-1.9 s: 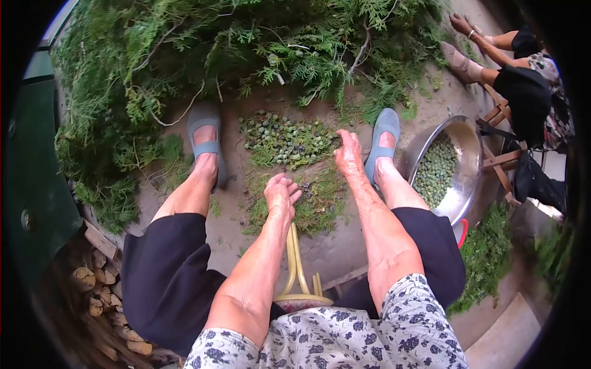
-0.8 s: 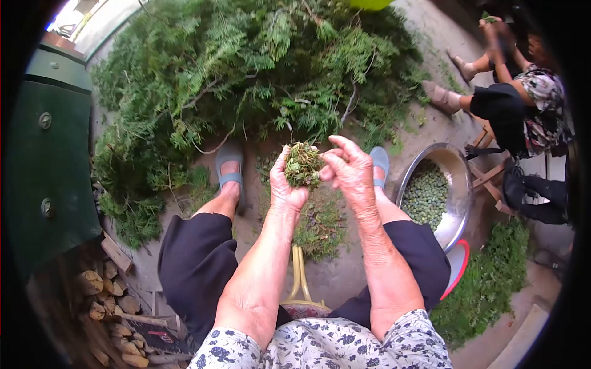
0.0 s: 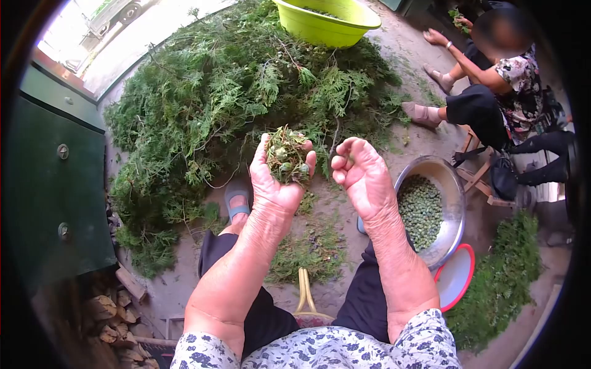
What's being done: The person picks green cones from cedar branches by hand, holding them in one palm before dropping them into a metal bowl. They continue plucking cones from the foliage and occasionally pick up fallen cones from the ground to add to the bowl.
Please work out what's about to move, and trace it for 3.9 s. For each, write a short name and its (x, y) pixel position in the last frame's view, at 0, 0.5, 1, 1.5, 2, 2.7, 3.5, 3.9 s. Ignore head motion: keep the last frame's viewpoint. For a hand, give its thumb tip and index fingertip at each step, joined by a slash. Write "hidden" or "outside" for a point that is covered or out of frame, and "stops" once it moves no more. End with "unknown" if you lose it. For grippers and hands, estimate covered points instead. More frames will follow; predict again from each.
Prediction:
handful of green cones and cedar sprigs: (287, 156) (294, 148) (302, 149) (309, 159) (315, 167) (323, 170) stops
left hand: (263, 135)/(284, 133) (268, 130)/(296, 124) (280, 135)/(307, 131) (287, 137)/(307, 134) (300, 143)/(316, 144) (312, 145)/(326, 144) (317, 143)/(332, 144) (316, 143)/(331, 145)
right hand: (361, 140)/(346, 138) (320, 166)/(325, 152) (304, 175)/(306, 159) (352, 141)/(338, 140) (319, 177)/(316, 160) (329, 167)/(328, 155) (344, 165)/(344, 152) (369, 152)/(364, 142)

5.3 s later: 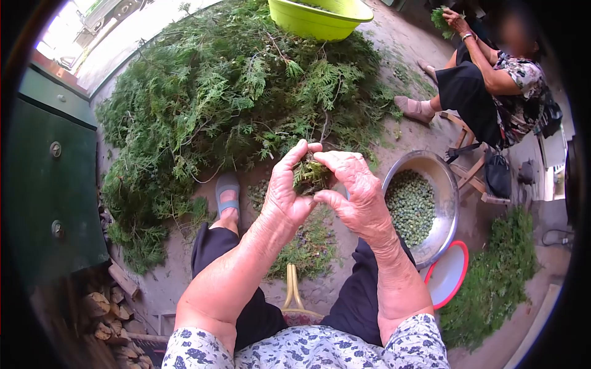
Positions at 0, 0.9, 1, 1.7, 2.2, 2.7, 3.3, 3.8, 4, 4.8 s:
handful of green cones and cedar sprigs: (310, 174) (315, 176) (316, 174) (337, 183) (346, 174) (323, 180) (314, 213) (271, 301) (267, 307) (266, 303)
left hand: (300, 140)/(315, 147) (300, 143)/(322, 146) (298, 140)/(321, 142) (306, 183)/(335, 131) (283, 150)/(309, 137) (295, 152)/(322, 143) (292, 184)/(317, 182) (252, 277)/(275, 275) (246, 288)/(265, 286) (246, 287)/(266, 280)
right hand: (320, 194)/(319, 157) (358, 169)/(358, 156) (354, 160)/(353, 146) (366, 152)/(329, 144) (398, 153)/(356, 129) (372, 179)/(349, 134) (363, 188)/(360, 166) (276, 321)/(275, 312) (306, 307)/(301, 298) (290, 321)/(288, 312)

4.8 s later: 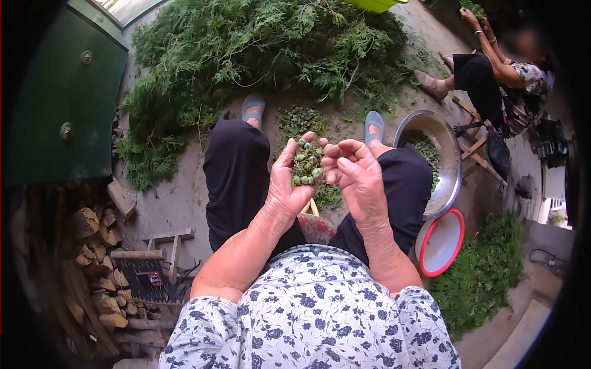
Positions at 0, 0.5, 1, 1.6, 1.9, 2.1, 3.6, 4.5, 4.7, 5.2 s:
handful of green cones and cedar sprigs: (307, 163) (306, 160) (307, 154) (306, 151) (306, 150) (302, 149) (316, 155) (320, 152) (316, 152) (322, 164)
left hand: (292, 140)/(312, 136) (291, 138)/(310, 133) (288, 136)/(310, 128) (286, 133)/(309, 125) (285, 133)/(308, 124) (283, 132)/(305, 123) (297, 135)/(318, 131) (303, 132)/(326, 126) (304, 134)/(330, 128) (309, 141)/(325, 141)
right hand: (341, 160)/(340, 149) (320, 168)/(324, 154) (311, 180)/(313, 168) (312, 178)/(313, 168) (335, 166)/(328, 160) (342, 164)/(335, 154) (367, 153)/(359, 152) (366, 158)/(367, 146) (321, 165)/(320, 149) (337, 149)/(339, 140)

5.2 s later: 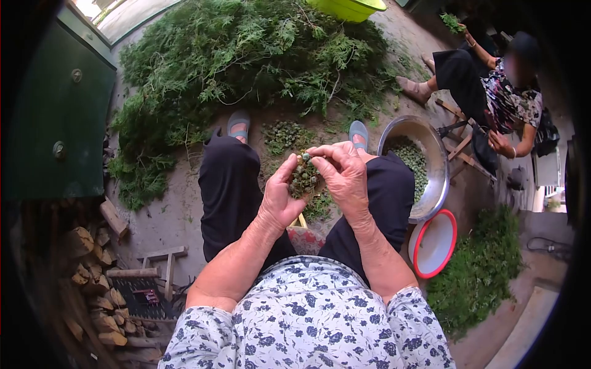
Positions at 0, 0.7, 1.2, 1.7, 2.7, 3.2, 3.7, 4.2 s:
handful of green cones and cedar sprigs: (304, 177) (306, 178) (303, 177) (301, 179) (306, 172) (316, 174) (309, 178) (311, 179)
left hand: (290, 156)/(305, 155) (294, 157)/(312, 155) (290, 156)/(309, 153) (289, 157)/(310, 153) (295, 152)/(311, 148) (303, 154)/(325, 148) (295, 158)/(318, 152) (297, 158)/(316, 155)
right hand: (316, 162)/(318, 154) (345, 158)/(338, 151) (328, 165)/(325, 161) (319, 177)/(316, 164) (382, 165)/(377, 159) (458, 178)/(458, 173) (323, 174)/(330, 166) (341, 166)/(344, 161)

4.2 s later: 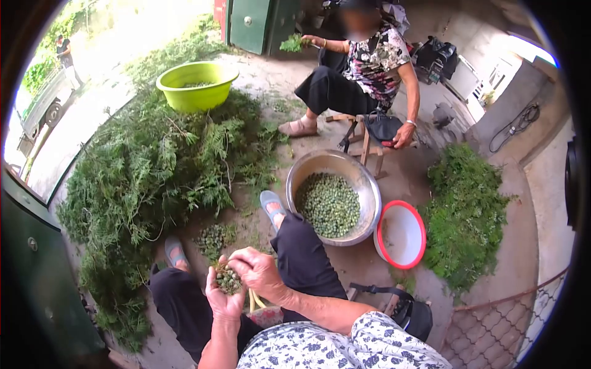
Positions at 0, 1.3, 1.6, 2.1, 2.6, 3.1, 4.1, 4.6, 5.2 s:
handful of green cones and cedar sprigs: (227, 278) (227, 260) (228, 256) (219, 271) (229, 277) (227, 276) (219, 273) (220, 273) (225, 278)
left hand: (209, 268)/(219, 260) (213, 258)/(226, 244) (212, 250)/(224, 235) (201, 261)/(214, 245) (209, 267)/(224, 251) (210, 266)/(223, 251) (200, 265)/(211, 252) (201, 264)/(214, 251) (208, 267)/(221, 256)
right hand: (233, 263)/(233, 257) (231, 292)/(225, 280) (202, 275)/(207, 255) (259, 318)/(249, 314) (247, 278)/(244, 272) (241, 272)/(241, 265) (237, 260)/(235, 256) (234, 267)/(233, 260) (231, 265)/(224, 260)

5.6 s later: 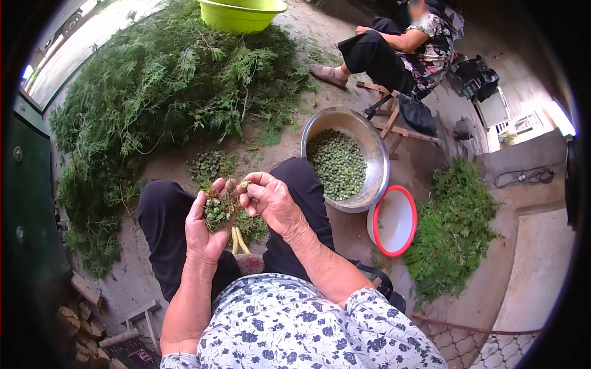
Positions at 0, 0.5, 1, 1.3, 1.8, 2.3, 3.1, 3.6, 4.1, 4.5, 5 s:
handful of green cones and cedar sprigs: (221, 208) (218, 208) (219, 215) (225, 212) (226, 215) (221, 216) (224, 219) (226, 221) (232, 219) (228, 210) (227, 216)
left hand: (202, 191)/(219, 180) (196, 193)/(213, 180) (207, 193)/(222, 187) (202, 193)/(225, 187) (202, 196)/(223, 198) (197, 193)/(227, 186) (206, 194)/(235, 189) (208, 194)/(232, 194) (207, 194)/(231, 193) (200, 192)/(228, 184) (204, 196)/(234, 189)
right hand: (249, 186)/(244, 181) (259, 178)/(250, 174) (226, 210)/(225, 206) (241, 195)/(240, 189) (233, 198)/(231, 194) (230, 215)/(224, 205) (221, 211)/(221, 207) (226, 211)/(223, 208) (236, 198)/(231, 197) (241, 194)/(237, 190) (243, 189)/(240, 191)

